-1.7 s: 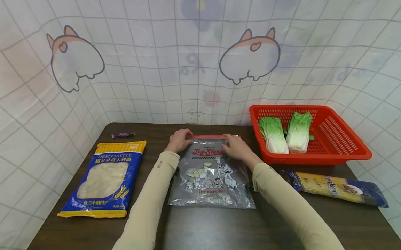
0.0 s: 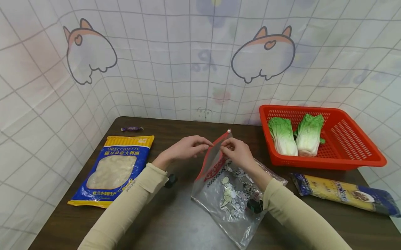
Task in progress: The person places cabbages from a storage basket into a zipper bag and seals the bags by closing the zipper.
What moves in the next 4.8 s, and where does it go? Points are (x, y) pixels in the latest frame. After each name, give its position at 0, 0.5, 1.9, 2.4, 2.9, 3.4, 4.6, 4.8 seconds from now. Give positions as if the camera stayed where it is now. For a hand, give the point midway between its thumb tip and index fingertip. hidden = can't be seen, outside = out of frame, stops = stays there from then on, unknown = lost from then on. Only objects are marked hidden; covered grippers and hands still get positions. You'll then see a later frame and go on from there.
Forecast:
clear printed zipper bag with red seal: (233, 189) (235, 187) (206, 146) (220, 135) (220, 131) (217, 132) (214, 139) (214, 139)
left hand: (209, 146) (209, 152) (222, 142) (208, 121) (215, 124) (205, 129) (212, 125) (211, 128)
right hand: (220, 146) (222, 145) (234, 140) (247, 134) (247, 129) (244, 131) stops

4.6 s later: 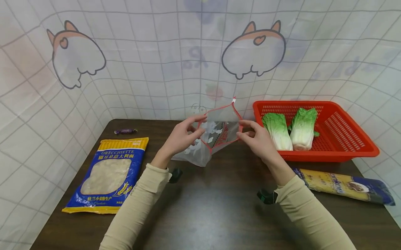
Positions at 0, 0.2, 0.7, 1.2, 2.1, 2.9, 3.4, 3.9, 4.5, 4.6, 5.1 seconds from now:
left hand: (205, 124) (205, 127) (204, 130) (201, 130) stops
right hand: (236, 128) (236, 129) (234, 131) (233, 131) (235, 135) (274, 113) (297, 110) unknown

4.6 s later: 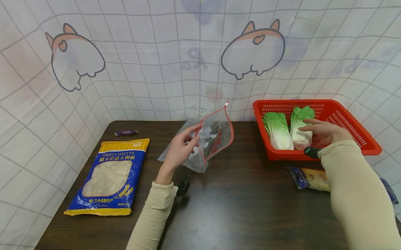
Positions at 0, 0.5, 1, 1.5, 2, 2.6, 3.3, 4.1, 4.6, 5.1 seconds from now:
green and white napa cabbage: (303, 128) (303, 127) (306, 127) (306, 127) (310, 125) (297, 114) (273, 111) (237, 115) (226, 124) (226, 137)
right hand: (297, 123) (298, 125) (303, 126) (302, 125) (305, 122) (294, 117) (278, 117) (253, 123) (243, 130) (238, 139)

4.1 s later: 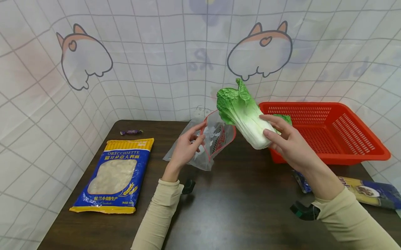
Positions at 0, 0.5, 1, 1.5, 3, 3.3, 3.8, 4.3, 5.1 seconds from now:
clear printed zipper bag with red seal: (206, 140) (203, 142) (200, 140) (198, 140) (191, 138) (191, 138) (194, 137) stops
green and white napa cabbage: (244, 116) (233, 125) (233, 138) (232, 143) (224, 141) (221, 147) (222, 140) (222, 136) (222, 134)
right hand: (259, 124) (249, 132) (243, 141) (239, 147) (233, 137) (225, 145) (230, 135) (229, 135) (230, 130)

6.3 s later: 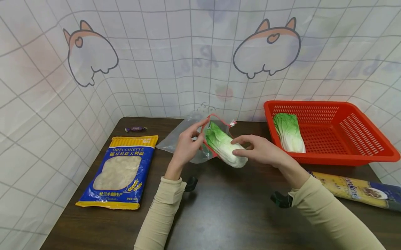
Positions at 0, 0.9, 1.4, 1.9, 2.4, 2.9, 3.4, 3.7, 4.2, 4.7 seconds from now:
clear printed zipper bag with red seal: (195, 135) (191, 136) (200, 137) (200, 134) (208, 131) (204, 134) (202, 133) (201, 132) (197, 135) (198, 134)
green and white napa cabbage: (223, 144) (220, 142) (230, 130) (225, 131) (230, 134) (226, 130) (222, 127) (224, 124) (217, 130) (216, 129)
left hand: (205, 126) (207, 127) (207, 129) (204, 128) (208, 129) (208, 131) stops
right hand: (229, 148) (226, 143) (236, 127) (230, 134) (228, 139) (231, 130) (228, 129) (228, 124) (221, 132) (219, 131)

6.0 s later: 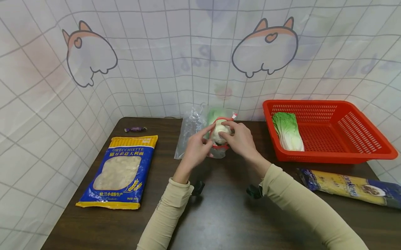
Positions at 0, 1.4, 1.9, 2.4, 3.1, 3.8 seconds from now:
clear printed zipper bag with red seal: (203, 131) (200, 132) (201, 132) (201, 133) (222, 121) (218, 121)
green and white napa cabbage: (219, 127) (210, 129) (211, 129) (211, 131) (221, 117) (218, 114)
left hand: (212, 133) (200, 125) (202, 125) (202, 128) (188, 122) (180, 109)
right hand: (219, 129) (234, 120) (224, 118) (227, 116) (236, 91) (251, 92)

